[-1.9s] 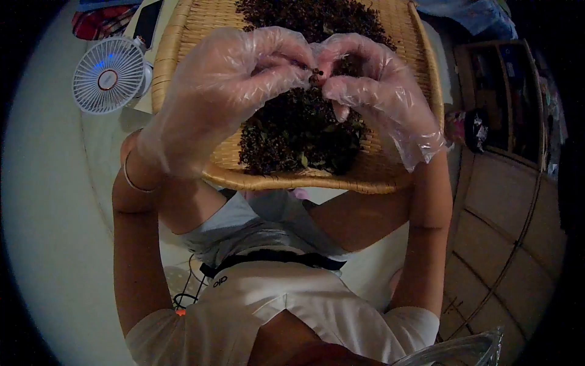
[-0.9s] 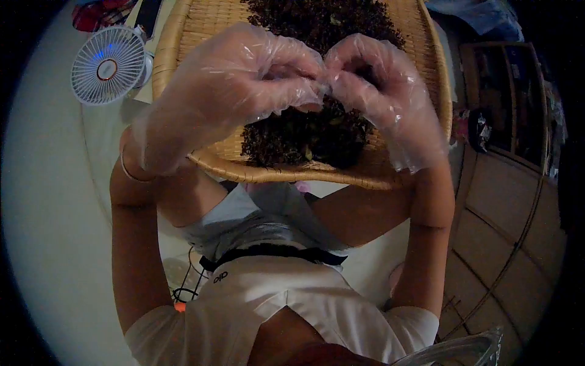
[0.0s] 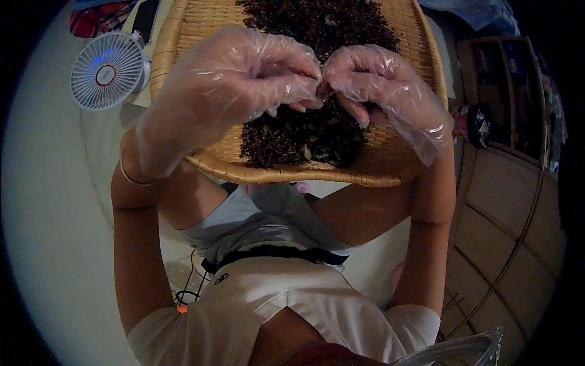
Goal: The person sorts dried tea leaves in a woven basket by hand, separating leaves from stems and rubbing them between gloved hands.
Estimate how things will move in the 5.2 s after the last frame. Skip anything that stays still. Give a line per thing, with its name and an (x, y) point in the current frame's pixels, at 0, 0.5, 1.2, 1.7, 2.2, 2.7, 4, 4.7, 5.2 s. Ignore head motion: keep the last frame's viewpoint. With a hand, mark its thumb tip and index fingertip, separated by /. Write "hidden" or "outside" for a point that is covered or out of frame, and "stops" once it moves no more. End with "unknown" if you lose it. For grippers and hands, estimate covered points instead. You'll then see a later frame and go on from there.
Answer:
small dark sprig of dried leaves: (324, 90) (322, 91) (324, 71) (326, 76) (324, 70) (325, 68) (367, 83) (354, 59) hidden
left hand: (309, 89)/(316, 86) (309, 88)/(313, 81) (310, 72)/(313, 67) (312, 79)/(309, 69) (310, 69)/(315, 66) (308, 75)/(309, 63) (304, 64)/(304, 56) (301, 14)/outside (360, 61)/(350, 45)
right hand: (345, 87)/(329, 90) (343, 85)/(326, 92) (333, 91)/(328, 93) (337, 83)/(334, 85) (335, 91)/(325, 85) (342, 78)/(328, 72) (345, 58)/(328, 75) (415, 16)/(329, 32) (404, 24)/(327, 34)

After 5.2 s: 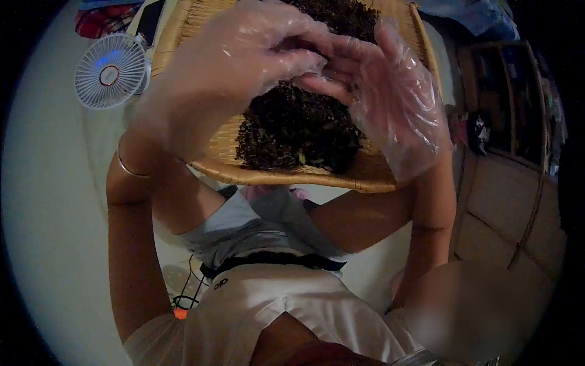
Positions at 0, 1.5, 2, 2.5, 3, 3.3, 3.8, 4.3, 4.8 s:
small dark sprig of dried leaves: hidden (313, 65) (314, 63) (314, 67) (319, 68) (324, 65) (317, 59) (323, 69) (328, 71)
left hand: (345, 56)/(339, 43) (313, 55)/(310, 60) (307, 59)/(304, 55) (334, 42)/(320, 52) (309, 61)/(308, 57) (312, 63)/(321, 59) (313, 46)/(313, 47) (302, 66)/(303, 72) (301, 43)/(304, 54)
right hand: (392, 21)/(318, 35) (326, 68)/(323, 67) (322, 76)/(330, 47) (323, 77)/(322, 68) (323, 75)/(322, 61) (337, 66)/(336, 62) (332, 72)/(322, 60) (335, 63)/(316, 57) (333, 60)/(316, 56)

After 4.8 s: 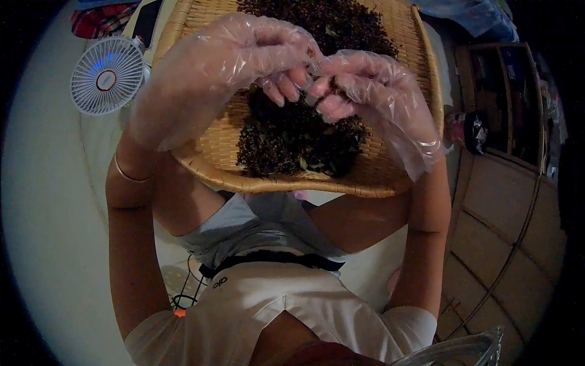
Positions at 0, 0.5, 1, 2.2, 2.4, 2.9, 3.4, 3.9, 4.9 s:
small dark sprig of dried leaves: (335, 86) (335, 87) (342, 80) (357, 61) (353, 56) (354, 57) (340, 54) (349, 81) (338, 65)
left hand: (311, 60)/(311, 67) (317, 58)/(306, 78) (309, 58)/(303, 65) (298, 44)/(315, 47) (310, 52)/(315, 56) (292, 34)/(320, 36) (303, 12)/(328, 17) (321, 55)/(320, 36) (317, 60)/(309, 45)
right hand: (341, 76)/(322, 69) (343, 70)/(324, 70) (375, 46)/(320, 52) (361, 67)/(338, 69) (354, 65)/(332, 64) (362, 65)/(338, 63) (393, 46)/(328, 55) (355, 90)/(329, 83) (357, 63)/(323, 66)

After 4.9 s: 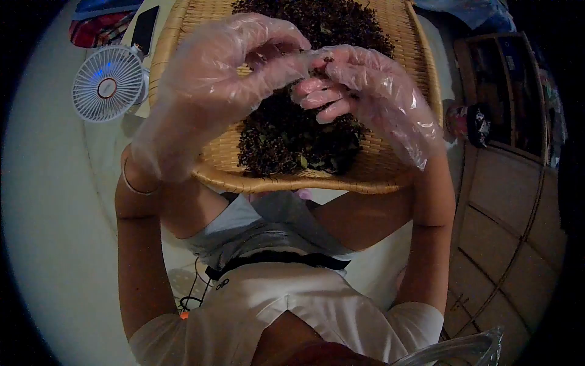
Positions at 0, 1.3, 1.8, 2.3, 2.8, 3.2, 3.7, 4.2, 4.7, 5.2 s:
small dark sprig of dried leaves: (327, 61) (317, 89) stops
left hand: (304, 58)/(297, 44) (302, 103)/(304, 85) (307, 114)/(310, 102) (303, 119)/(295, 114) (294, 107)/(298, 96) (296, 105)/(293, 105) (297, 100)/(296, 108) (306, 101)/(300, 108) (305, 103)/(304, 108) (297, 106)/(299, 110)
right hand: (345, 58)/(313, 64) (320, 91)/(321, 79) (327, 95)/(329, 87) (322, 98)/(325, 90) (314, 100)/(321, 90) (316, 99)/(319, 88) (313, 99)/(320, 89) (317, 97)/(321, 88) (317, 100)/(320, 89) (316, 103)/(319, 92)

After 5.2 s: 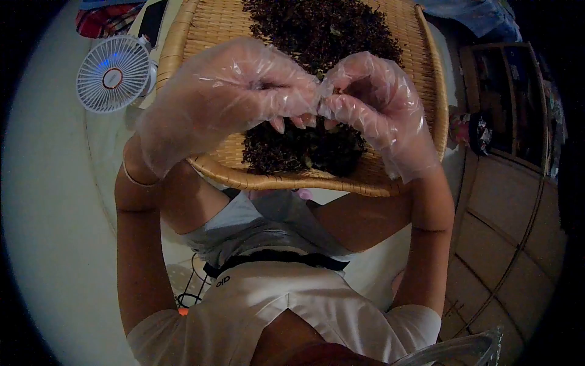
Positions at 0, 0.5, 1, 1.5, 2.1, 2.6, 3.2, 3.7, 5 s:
small dark sprig of dried leaves: (330, 93) (324, 94) (333, 84) (322, 82) (320, 84) hidden hidden hidden hidden
dark clump of dried leaves and stems: hidden hidden hidden hidden hidden hidden hidden (284, 74) (322, 60)
left hand: (312, 105)/(311, 109) (306, 105)/(296, 105) (312, 97)/(304, 100) (310, 95)/(301, 90) (307, 81)/(299, 90) (272, 31)/(270, 45) (220, 15)/(243, 30) (257, 42)/(259, 33) (298, 74)/(317, 57)
right hand: (330, 104)/(332, 92) (323, 105)/(327, 89) (345, 81)/(337, 82) (344, 69)/(324, 85) (341, 86)/(330, 92) (371, 10)/outside (287, 156)/(262, 145) (298, 85)/(287, 72) (318, 81)/(295, 55)

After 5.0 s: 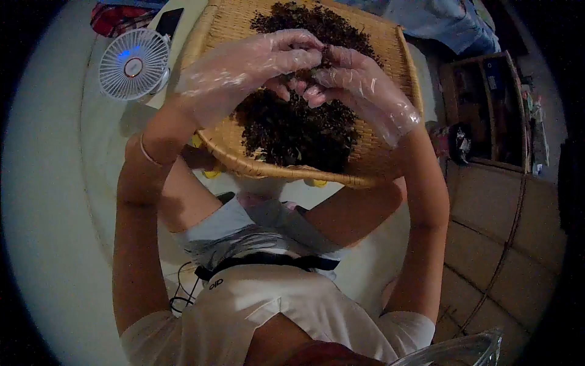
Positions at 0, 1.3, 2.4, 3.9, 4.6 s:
dark clump of dried leaves and stems: (324, 58) (291, 90) (288, 100) hidden (292, 116)
left hand: (312, 59)/(320, 56) (261, 63)/(291, 62) (263, 84)/(287, 77) (299, 101)/(330, 83) (289, 100)/(312, 92)
right hand: (321, 71)/(303, 57) (322, 96)/(317, 59) (318, 66)/(320, 42) (282, 141)/(273, 110) (304, 120)/(308, 94)

